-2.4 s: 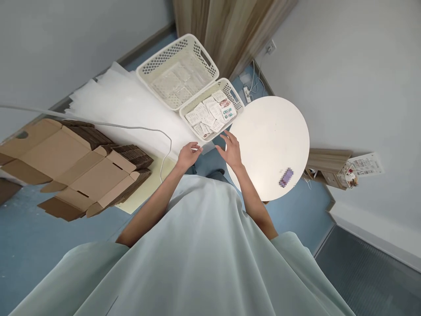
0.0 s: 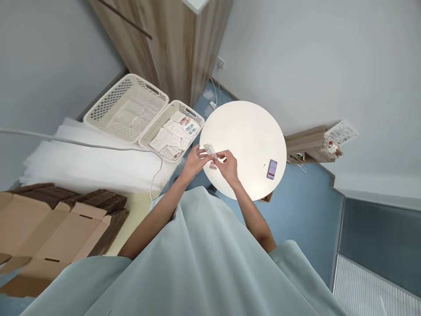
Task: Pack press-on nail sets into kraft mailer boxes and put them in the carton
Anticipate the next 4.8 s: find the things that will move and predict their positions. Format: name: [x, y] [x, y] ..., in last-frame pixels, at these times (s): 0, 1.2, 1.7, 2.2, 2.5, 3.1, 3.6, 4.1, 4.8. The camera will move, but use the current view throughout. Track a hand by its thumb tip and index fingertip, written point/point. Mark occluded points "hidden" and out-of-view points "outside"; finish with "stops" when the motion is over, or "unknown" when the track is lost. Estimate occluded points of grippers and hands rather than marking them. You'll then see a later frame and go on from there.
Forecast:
clear plastic hinged case: [210, 152] [253, 178] [255, 171] [252, 171] [238, 173] [199, 172] [207, 168] [239, 168] [249, 169]
pink-brown press-on nail set: [213, 166] [213, 166] [213, 166] [213, 166] [214, 165] [214, 165] [220, 168] [252, 168] [248, 175]
left hand: [215, 154]/[202, 142] [256, 182]/[247, 168] [255, 176]/[247, 165] [248, 173]/[239, 157] [236, 177]/[231, 162] [197, 176]/[188, 166] [204, 173]/[198, 161] [237, 172]/[232, 160] [249, 173]/[243, 159]
right hand: [213, 155]/[214, 157] [259, 185]/[253, 175] [267, 173]/[256, 174] [265, 167]/[256, 171] [248, 163]/[243, 168] [215, 168]/[217, 162] [223, 167]/[222, 167] [256, 168]/[255, 167] [251, 174]/[250, 172]

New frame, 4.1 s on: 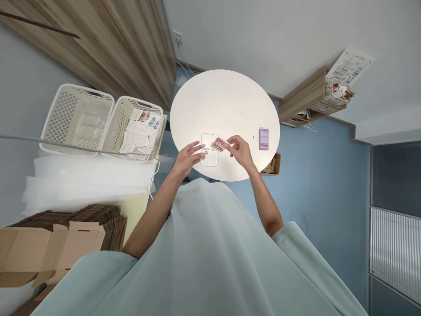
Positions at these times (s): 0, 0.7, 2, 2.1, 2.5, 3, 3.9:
clear plastic hinged case: [209, 149] [221, 148] [216, 147] [216, 149] [216, 150] [213, 151] [192, 158]
pink-brown press-on nail set: [219, 145] [221, 155] [217, 150] [217, 150] [216, 151] [213, 152] [192, 159]
left hand: [205, 154]/[200, 142] [218, 151]/[212, 138] [207, 140]/[206, 137] [206, 138]/[207, 137] [209, 145]/[207, 137] [204, 147]/[203, 144] [192, 162]/[188, 161]
right hand: [224, 143]/[226, 142] [223, 152]/[223, 150] [225, 139]/[223, 138] [223, 147]/[222, 145] [220, 158]/[222, 151] [217, 154]/[220, 161] [197, 160]/[199, 165]

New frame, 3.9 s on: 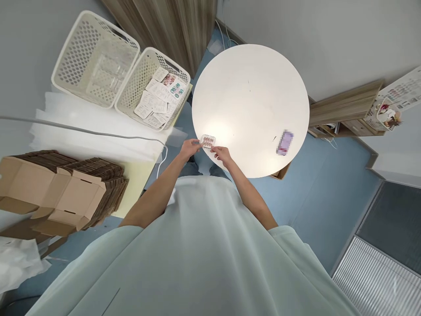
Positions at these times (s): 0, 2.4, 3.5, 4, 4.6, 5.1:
white foam wrapping sheet: hidden [79, 126] [146, 106] [234, 130] [257, 129] [246, 129]
left hand: [205, 145]/[201, 142] [138, 138]/[142, 142] [144, 107]/[163, 113] [226, 121]/[233, 132] [244, 122]/[236, 132] [230, 147]/[225, 150]
right hand: [211, 145]/[212, 151] [142, 146]/[148, 146] [167, 127]/[173, 126] [248, 137]/[239, 140] [268, 134]/[264, 139] [256, 127]/[256, 132]

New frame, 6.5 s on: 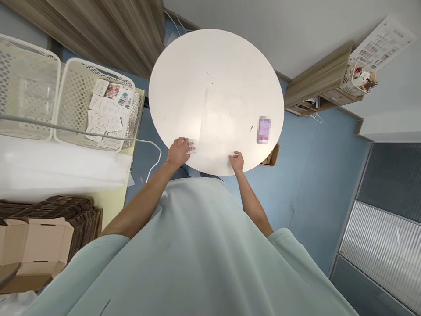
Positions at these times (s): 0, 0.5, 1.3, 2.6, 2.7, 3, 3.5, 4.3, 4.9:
clear plastic hinged case: [190, 146] [211, 147] hidden hidden hidden hidden hidden hidden hidden
pink-brown press-on nail set: [191, 146] [211, 148] hidden hidden hidden hidden hidden hidden hidden
white foam wrapping sheet: [220, 132] [220, 131] [211, 125] [209, 130] [208, 130] [209, 132] [206, 132] stops
left hand: [187, 154]/[189, 140] [206, 154]/[213, 143] [203, 150]/[201, 150] [205, 151]/[209, 142] [209, 158]/[213, 146] [205, 165]/[209, 150] [201, 164]/[207, 153] [199, 148]/[196, 144] [205, 152]/[206, 138]
right hand: [230, 156]/[233, 153] [231, 158]/[230, 159] [202, 154]/[201, 157] [211, 149]/[212, 151] [211, 149]/[213, 151] [211, 152]/[214, 154] [216, 165]/[210, 155] [211, 148]/[213, 148] [211, 151]/[206, 142]

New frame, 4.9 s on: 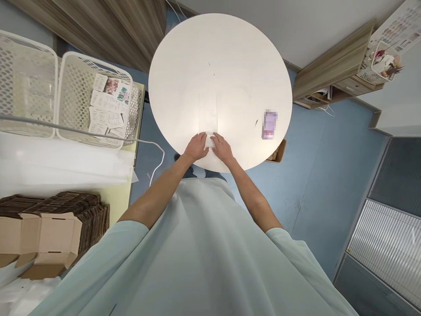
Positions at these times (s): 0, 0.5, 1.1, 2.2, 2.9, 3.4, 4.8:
white foam wrapping sheet: [209, 125] [213, 135] [213, 136] [209, 129] [210, 141] [211, 133] [218, 135]
left hand: [208, 148]/[209, 133] [204, 160]/[207, 145] [204, 159]/[208, 145] [203, 141]/[204, 131] [204, 158]/[208, 148] [206, 141]/[203, 144] [218, 142]/[214, 135]
right hand: [214, 147]/[209, 138] [212, 161]/[210, 151] [210, 159]/[211, 150] [212, 141]/[210, 134] [210, 158]/[209, 151] [216, 141]/[217, 136] [224, 138]/[221, 146]

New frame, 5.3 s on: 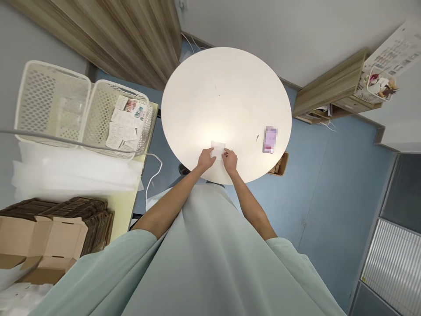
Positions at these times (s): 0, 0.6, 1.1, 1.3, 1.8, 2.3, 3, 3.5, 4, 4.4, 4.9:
white foam wrapping sheet: [218, 149] [190, 152] stops
flat kraft mailer box: [39, 246] [39, 246] [39, 246] [39, 246] [39, 246] [39, 246] [32, 245] [22, 253] outside [58, 218] [220, 151]
left hand: [214, 157]/[212, 148] [185, 158]/[185, 148] [195, 172]/[198, 165] [194, 173]/[197, 166] [168, 195]/[172, 186] [84, 240]/[74, 233] [72, 248]/[87, 235] [61, 252]/[79, 240] outside [91, 236]/[110, 219] [217, 169]/[226, 168]
right hand: [224, 154]/[223, 149] [196, 156]/[194, 152] [207, 168]/[205, 168] [210, 171]/[209, 170] [193, 191]/[195, 190] [132, 228]/[137, 224] [83, 246]/[83, 248] [93, 246]/[94, 244] outside/[17, 243] [118, 211]/[145, 190] [245, 165]/[247, 161]

